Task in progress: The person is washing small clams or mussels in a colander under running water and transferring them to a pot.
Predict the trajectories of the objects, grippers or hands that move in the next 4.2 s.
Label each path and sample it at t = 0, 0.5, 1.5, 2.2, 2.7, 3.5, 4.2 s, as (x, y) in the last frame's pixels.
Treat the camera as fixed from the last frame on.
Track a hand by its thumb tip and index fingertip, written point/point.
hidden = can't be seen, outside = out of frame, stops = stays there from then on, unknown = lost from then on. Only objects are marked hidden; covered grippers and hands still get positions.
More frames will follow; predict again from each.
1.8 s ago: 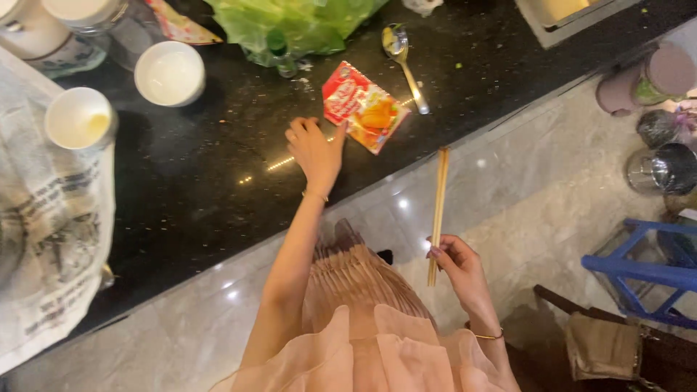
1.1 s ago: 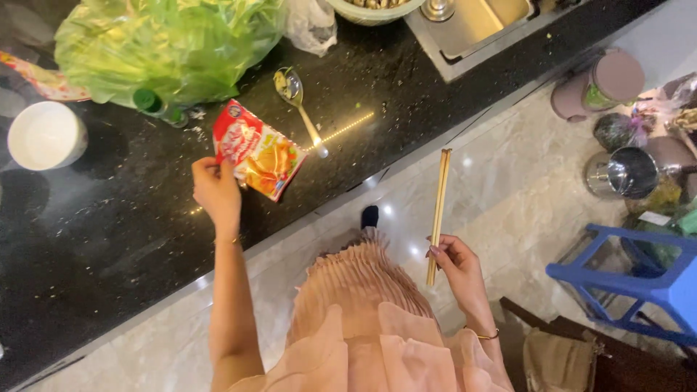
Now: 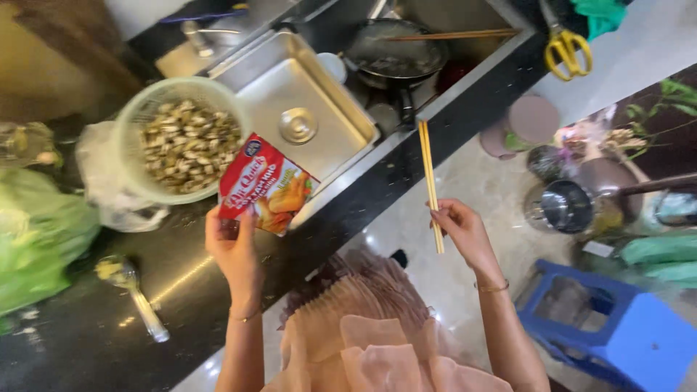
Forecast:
red seasoning packet: (265, 185) (326, 121) (394, 56) (569, 79) (608, 100) (586, 99) (583, 79)
pair of light wooden chopsticks: (431, 186) (436, 44) (424, 19) (424, 19) (424, 19) (424, 19) hidden
left hand: (250, 210)/(239, 204) (308, 153)/(296, 148) (367, 80)/(363, 75) (551, 77)/(552, 65) (590, 73)/(588, 78) (559, 98)/(562, 94) (549, 87)/(554, 88)
right hand: (435, 212)/(429, 206) (451, 64)/(451, 61) (436, 48)/(425, 17) (576, 95)/(568, 90) (620, 102)/(620, 100) (608, 97)/(595, 93) (614, 81)/(608, 69)

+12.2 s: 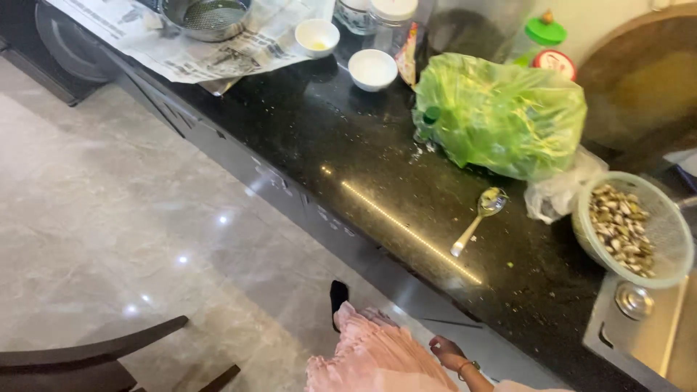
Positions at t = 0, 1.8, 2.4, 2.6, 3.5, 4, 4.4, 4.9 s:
black saucepan with oil: (207, 13) (207, 13) (207, 13) (207, 13) (286, 7) (285, 5) (288, 7) (306, 11)
right hand: (429, 347)/(429, 344) (271, 129)/(275, 146) (216, 51)/(208, 61) (209, 45)/(204, 52) (209, 17)/(209, 17) (215, 25)/(207, 37) (219, 41)/(212, 56) (222, 66)/(217, 78)

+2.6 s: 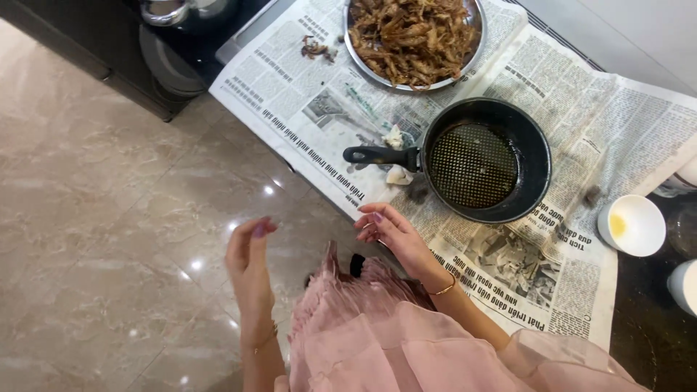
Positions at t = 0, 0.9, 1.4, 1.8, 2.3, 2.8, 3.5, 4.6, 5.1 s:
black saucepan with oil: (486, 160) (476, 134) (470, 126) (483, 132) (563, 186) outside outside hidden hidden
left hand: (260, 230)/(266, 221) (273, 148)/(278, 138) (286, 136)/(295, 130) (297, 145)/(305, 136) (354, 168)/(364, 160) (382, 185)/(390, 179) (381, 193)/(390, 185) (285, 112)/(294, 113) (327, 68)/(337, 70)
right hand: (379, 215)/(362, 211) (370, 157)/(365, 149) (376, 166)/(359, 180) (392, 204)/(379, 225) (435, 298)/(423, 309) outside outside (498, 230)/(484, 235) (492, 70)/(488, 71)

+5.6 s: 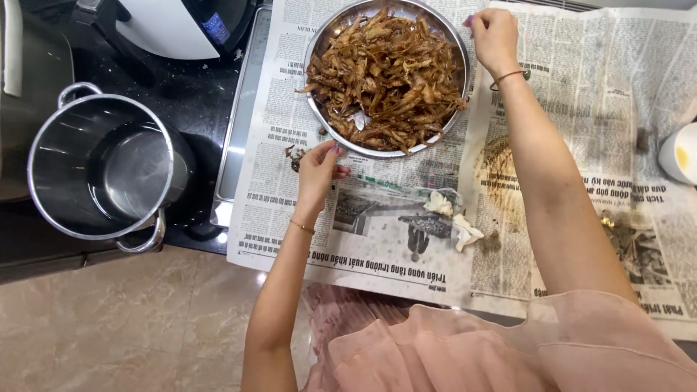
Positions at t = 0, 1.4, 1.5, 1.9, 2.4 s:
left hand: (333, 149)/(335, 142) (383, 250)/(386, 229) (413, 261)/(415, 241) (609, 347)/(619, 321) (664, 351)/(680, 334)
right hand: (473, 17)/(467, 22) outside outside outside outside/(688, 172)

